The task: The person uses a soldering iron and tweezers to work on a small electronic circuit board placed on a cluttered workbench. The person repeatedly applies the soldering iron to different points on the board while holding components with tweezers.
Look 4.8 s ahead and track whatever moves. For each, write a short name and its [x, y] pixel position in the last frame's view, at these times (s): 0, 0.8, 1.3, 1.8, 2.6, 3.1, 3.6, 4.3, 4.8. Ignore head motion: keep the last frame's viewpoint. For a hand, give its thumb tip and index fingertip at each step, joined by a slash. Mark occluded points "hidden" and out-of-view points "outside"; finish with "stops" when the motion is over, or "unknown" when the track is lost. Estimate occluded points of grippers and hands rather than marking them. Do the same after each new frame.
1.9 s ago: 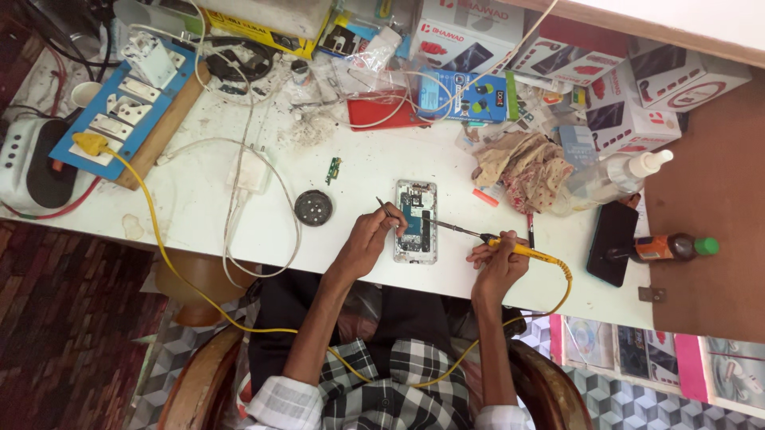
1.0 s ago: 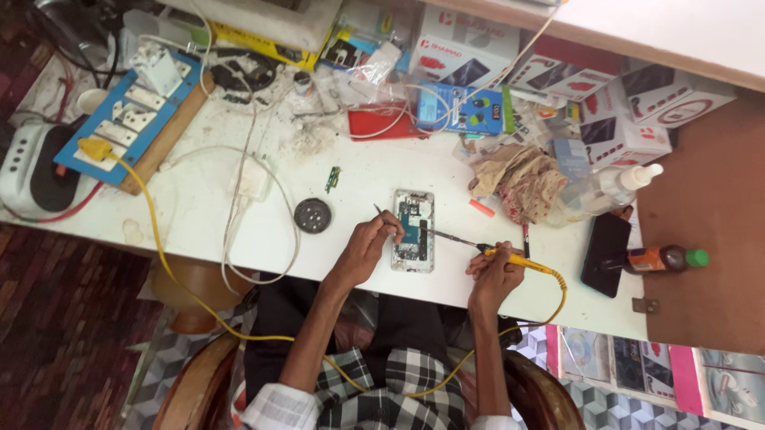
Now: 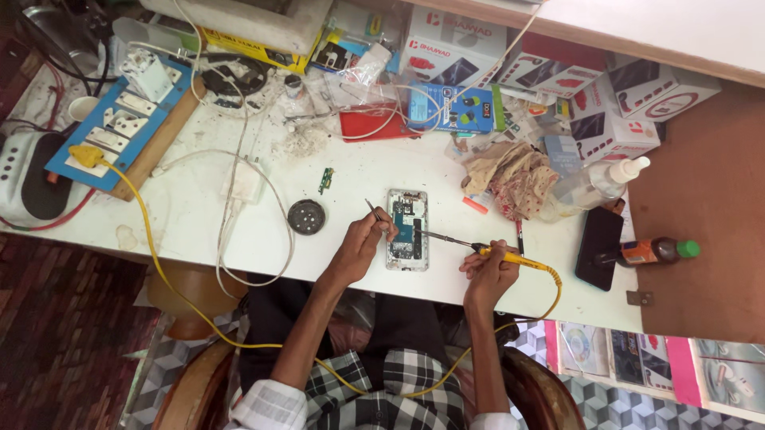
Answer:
right hand: [502, 241]/[489, 246] [508, 243]/[492, 246] [505, 243]/[490, 245] [514, 252]/[500, 257] [509, 250]/[496, 254] [509, 248]/[494, 253] stops

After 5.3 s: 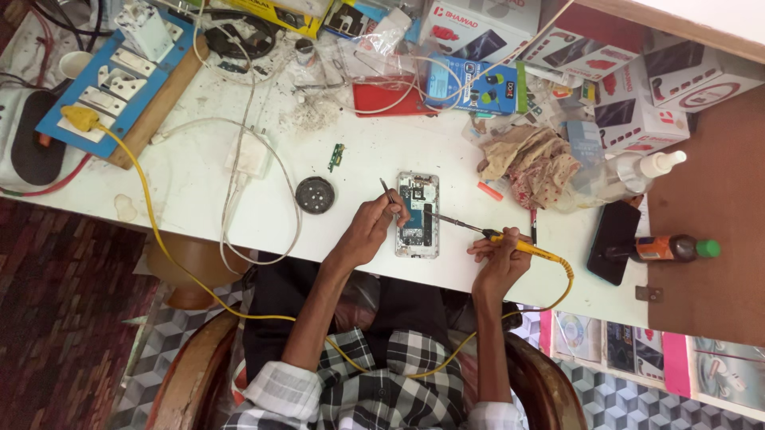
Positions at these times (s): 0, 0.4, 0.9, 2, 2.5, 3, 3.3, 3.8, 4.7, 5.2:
metal tweezers: [390, 197] [390, 193] [388, 194] [388, 192] [392, 195] [392, 195] [393, 195] [394, 196] [391, 192] [379, 177]
left hand: [396, 204]/[400, 217] [400, 205]/[408, 212] [396, 197]/[409, 204] [396, 198]/[411, 200] [397, 198]/[412, 205] [399, 201]/[410, 207] [397, 201]/[410, 208] [399, 205]/[411, 205] [396, 204]/[408, 204] [386, 177]/[401, 178]

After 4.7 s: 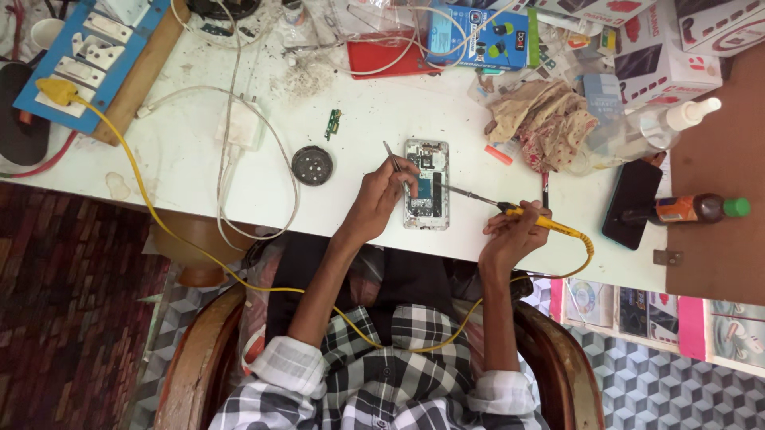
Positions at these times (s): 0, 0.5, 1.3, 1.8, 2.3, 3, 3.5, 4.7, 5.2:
metal tweezers: [394, 162] [381, 146] [391, 162] [393, 162] [394, 164] [397, 166] [400, 174] stops
left hand: [400, 174]/[413, 174] [388, 146]/[404, 147] [398, 164]/[413, 167] [402, 168]/[413, 173] [402, 169]/[417, 174] [399, 174]/[415, 176] [406, 178]/[420, 182] stops

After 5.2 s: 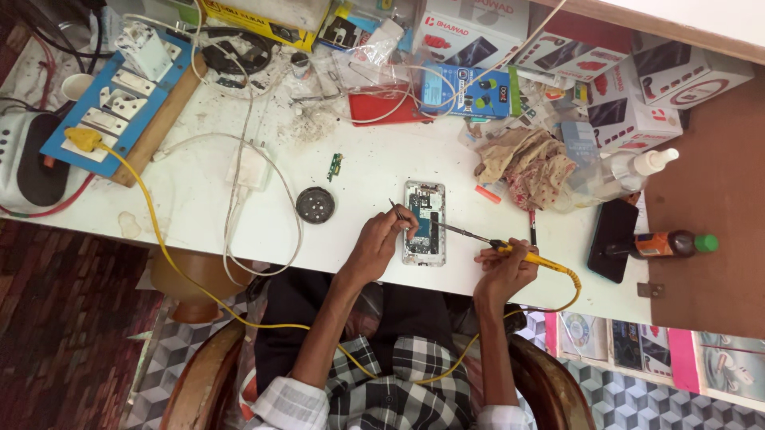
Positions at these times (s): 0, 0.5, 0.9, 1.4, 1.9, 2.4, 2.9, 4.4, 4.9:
yellow soldering iron: [504, 248] [505, 246] [507, 248] [505, 247] [503, 247] [510, 264] [507, 258] stops
right hand: [526, 241]/[511, 241] [526, 240]/[510, 241] [530, 241]/[512, 242] [528, 242]/[510, 240] [527, 242]/[509, 240] [532, 253]/[518, 257] stops

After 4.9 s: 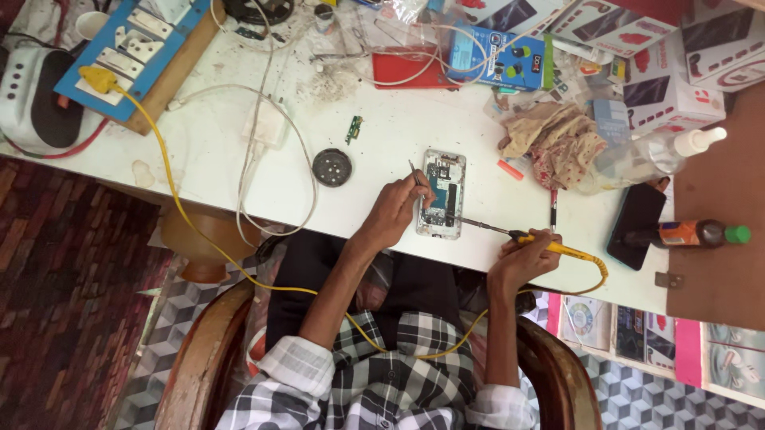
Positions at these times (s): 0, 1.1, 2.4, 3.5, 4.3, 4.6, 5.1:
yellow soldering iron: [524, 239] [534, 219] [535, 218] [577, 231] [525, 226] [522, 227] [519, 228]
right hand: [550, 230]/[533, 236] [543, 218]/[537, 217] [535, 229]/[539, 211] [607, 229]/[588, 240] [538, 218]/[529, 226] [536, 217]/[527, 225] [531, 219]/[524, 225]

